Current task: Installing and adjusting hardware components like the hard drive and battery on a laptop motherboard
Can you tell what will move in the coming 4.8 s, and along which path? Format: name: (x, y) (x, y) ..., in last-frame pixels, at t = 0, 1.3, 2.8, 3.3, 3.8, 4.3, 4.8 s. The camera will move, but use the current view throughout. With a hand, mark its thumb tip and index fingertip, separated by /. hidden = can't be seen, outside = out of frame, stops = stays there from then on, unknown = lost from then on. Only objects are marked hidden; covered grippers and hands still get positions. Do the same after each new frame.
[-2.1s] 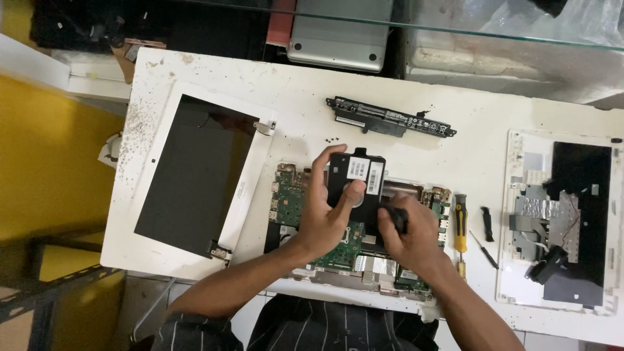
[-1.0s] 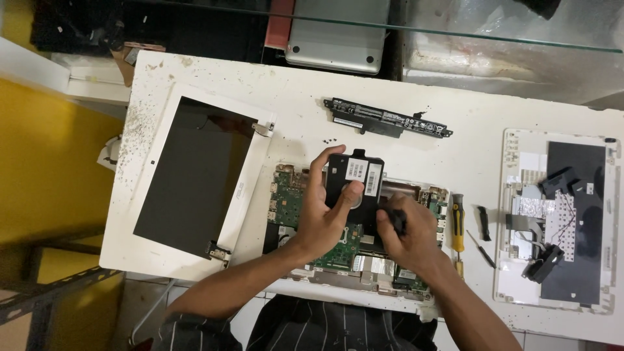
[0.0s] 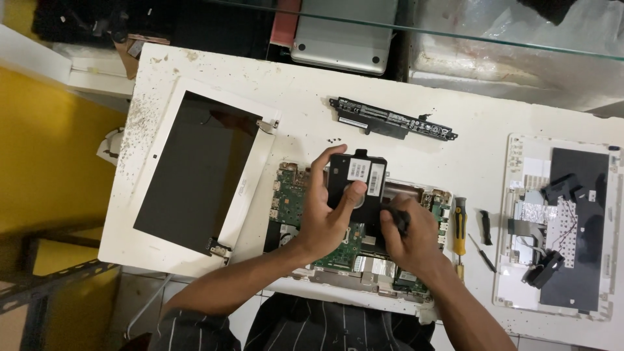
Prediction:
laptop hard drive: (355, 188) (367, 198) (378, 208) (376, 207) (375, 207) (378, 210) (373, 206)
black-handled screwdriver: (398, 216) (408, 214) (426, 202) (409, 187) (411, 186) (420, 194) (419, 191)
left hand: (362, 190)/(346, 151) (375, 198)/(363, 157) (383, 207)/(376, 161) (381, 206)/(373, 164) (380, 209)/(370, 165) (383, 214)/(375, 168) (379, 206)/(370, 163)
right hand: (383, 214)/(388, 218) (392, 207)/(391, 215) (423, 198)/(410, 201) (416, 200)/(413, 203) (409, 207)/(410, 180) (408, 213)/(413, 168) (404, 201)/(430, 178)

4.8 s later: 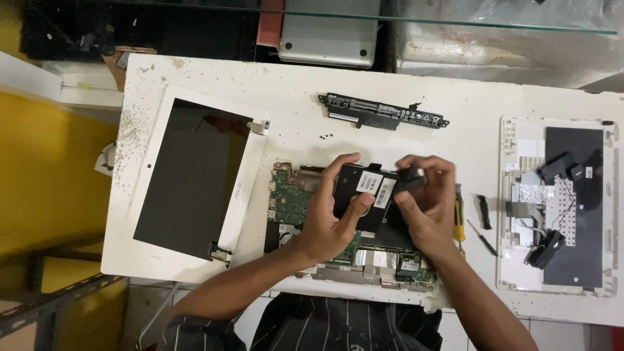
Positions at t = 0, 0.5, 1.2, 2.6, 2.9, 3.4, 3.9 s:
black-handled screwdriver: (409, 179) (407, 185) (414, 184) (414, 185) (416, 192) (416, 199) (404, 199)
right hand: (395, 190)/(420, 166) (402, 197)/(404, 205) (419, 196)/(419, 205) (398, 189)/(415, 169) (411, 186)/(408, 188) (408, 194)/(409, 188) (390, 193)/(393, 188)

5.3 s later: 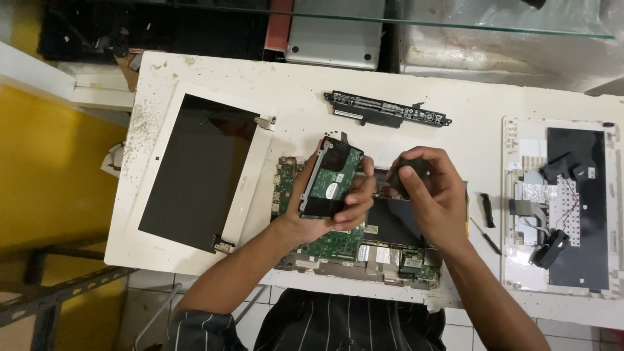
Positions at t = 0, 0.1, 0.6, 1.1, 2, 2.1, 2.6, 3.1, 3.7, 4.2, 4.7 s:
laptop hard drive: (330, 180) (337, 179) (363, 166) (380, 180) (354, 187) (343, 196) (353, 184) (371, 159) (348, 163) (351, 170) (361, 182)
black-handled screwdriver: (409, 172) (410, 172) (402, 169) (415, 183) (392, 184) (380, 192) (388, 183) (410, 171) (395, 183) (393, 194) (400, 190)
white-framed laptop screen: (200, 174) (200, 174) (200, 174) (200, 174) (191, 158) (188, 150) (183, 125) stops
left hand: (319, 147)/(373, 170) (319, 145)/(368, 168) (389, 151)/(377, 148) (391, 157)/(395, 195) (253, 150)/(220, 118) (248, 139)/(216, 109) (275, 109)/(252, 74) (379, 158)/(385, 130) (356, 142)/(369, 134) (352, 145)/(356, 153) (378, 158)/(377, 162)
right hand: (402, 169)/(403, 158) (403, 171)/(405, 157) (390, 176)/(402, 158) (396, 175)/(398, 176) (373, 191)/(385, 187) (362, 197)/(371, 196) (371, 188)/(385, 183) (385, 172)/(410, 173) (384, 183)/(381, 174) (389, 187)/(381, 192) (402, 184)/(386, 190)

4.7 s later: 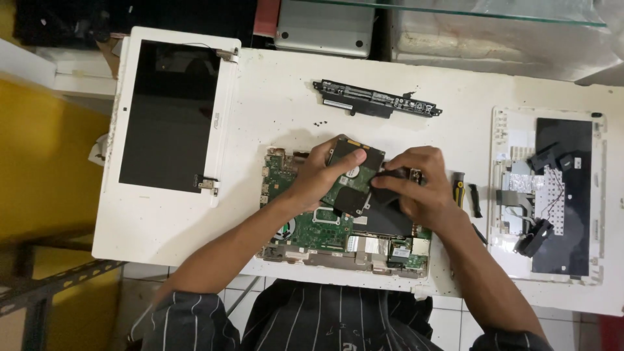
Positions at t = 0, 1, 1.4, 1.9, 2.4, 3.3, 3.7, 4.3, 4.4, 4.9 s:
laptop hard drive: (350, 176) (348, 172) (350, 172) (339, 158) (341, 155) (351, 170) stops
black-handled screwdriver: (389, 183) (392, 176) (392, 178) (391, 174) (395, 158) (392, 163) (392, 165) (396, 165) (394, 167) (399, 173)
left hand: (366, 153)/(366, 156) (363, 142)/(360, 149) (362, 144)/(360, 150) (340, 134)/(341, 139) (343, 134)/(343, 125) (368, 171)/(358, 143) (367, 165)/(357, 147) (367, 157)/(353, 144) stops
right hand: (391, 178)/(375, 183) (402, 165)/(383, 165) (402, 165)/(382, 164) (397, 163)/(387, 163) (394, 165)/(404, 139) (385, 162)/(386, 151) (382, 164)/(382, 152) (383, 162)/(385, 152) (381, 165)/(381, 156) (380, 162)/(383, 157)

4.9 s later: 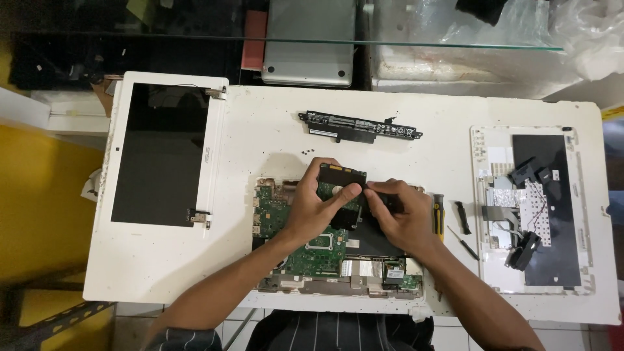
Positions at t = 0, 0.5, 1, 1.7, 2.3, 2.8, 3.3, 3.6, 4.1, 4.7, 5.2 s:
laptop hard drive: (340, 196) (331, 190) (326, 187) (327, 186) (327, 188) (330, 192) (331, 194) (334, 200) (328, 196) stops
black-handled screwdriver: (386, 200) (376, 212) (373, 211) (373, 210) (374, 214) (376, 210) (376, 213) (380, 213) (378, 217) (375, 213) (370, 207)
left hand: (355, 185)/(342, 173) (346, 179)/(331, 168) (338, 171)/(325, 162) (338, 170)/(325, 162) (339, 172)/(326, 164) (344, 177)/(331, 167) (344, 179)/(330, 170) (349, 185)/(335, 173) (343, 180)/(328, 168) stops
right hand: (367, 190)/(370, 185) (354, 205)/(357, 201) (355, 212)/(363, 208) (356, 206)/(361, 203) (356, 210)/(363, 207) (356, 204)/(362, 202) (358, 209)/(362, 207) (361, 206)/(365, 201) (358, 210)/(357, 200) stops

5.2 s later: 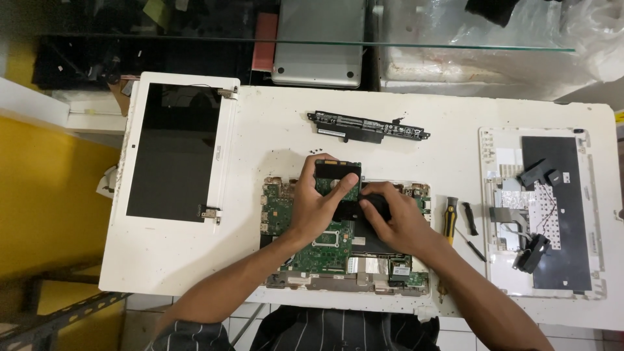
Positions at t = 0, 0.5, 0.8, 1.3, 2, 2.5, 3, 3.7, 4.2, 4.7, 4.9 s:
laptop hard drive: (336, 191) (336, 191) (334, 189) (329, 188) (304, 259) (294, 268) (296, 268) (295, 269) (295, 272) (290, 292) (294, 292)
black-handled screwdriver: (376, 205) (375, 206) (372, 204) (369, 202) (384, 235) (397, 240) (393, 241) (392, 241) (385, 250) (404, 220) (384, 227)
left hand: (352, 178)/(337, 163) (351, 177)/(337, 166) (349, 177)/(334, 163) (350, 183)/(337, 163) (350, 234)/(316, 251) (344, 250)/(308, 266) (345, 253)/(307, 272) (344, 255)/(308, 275) (348, 259)/(308, 272) (329, 265)/(297, 280) (334, 264)/(322, 274)
right hand: (364, 206)/(362, 194) (363, 207)/(364, 196) (362, 205)/(361, 195) (363, 201)/(361, 192) (367, 235)/(367, 231) (384, 239)/(382, 246) (379, 240)/(378, 246) (378, 239)/(375, 244) (371, 247)/(370, 251) (399, 231)/(406, 213) (382, 241)/(373, 228)

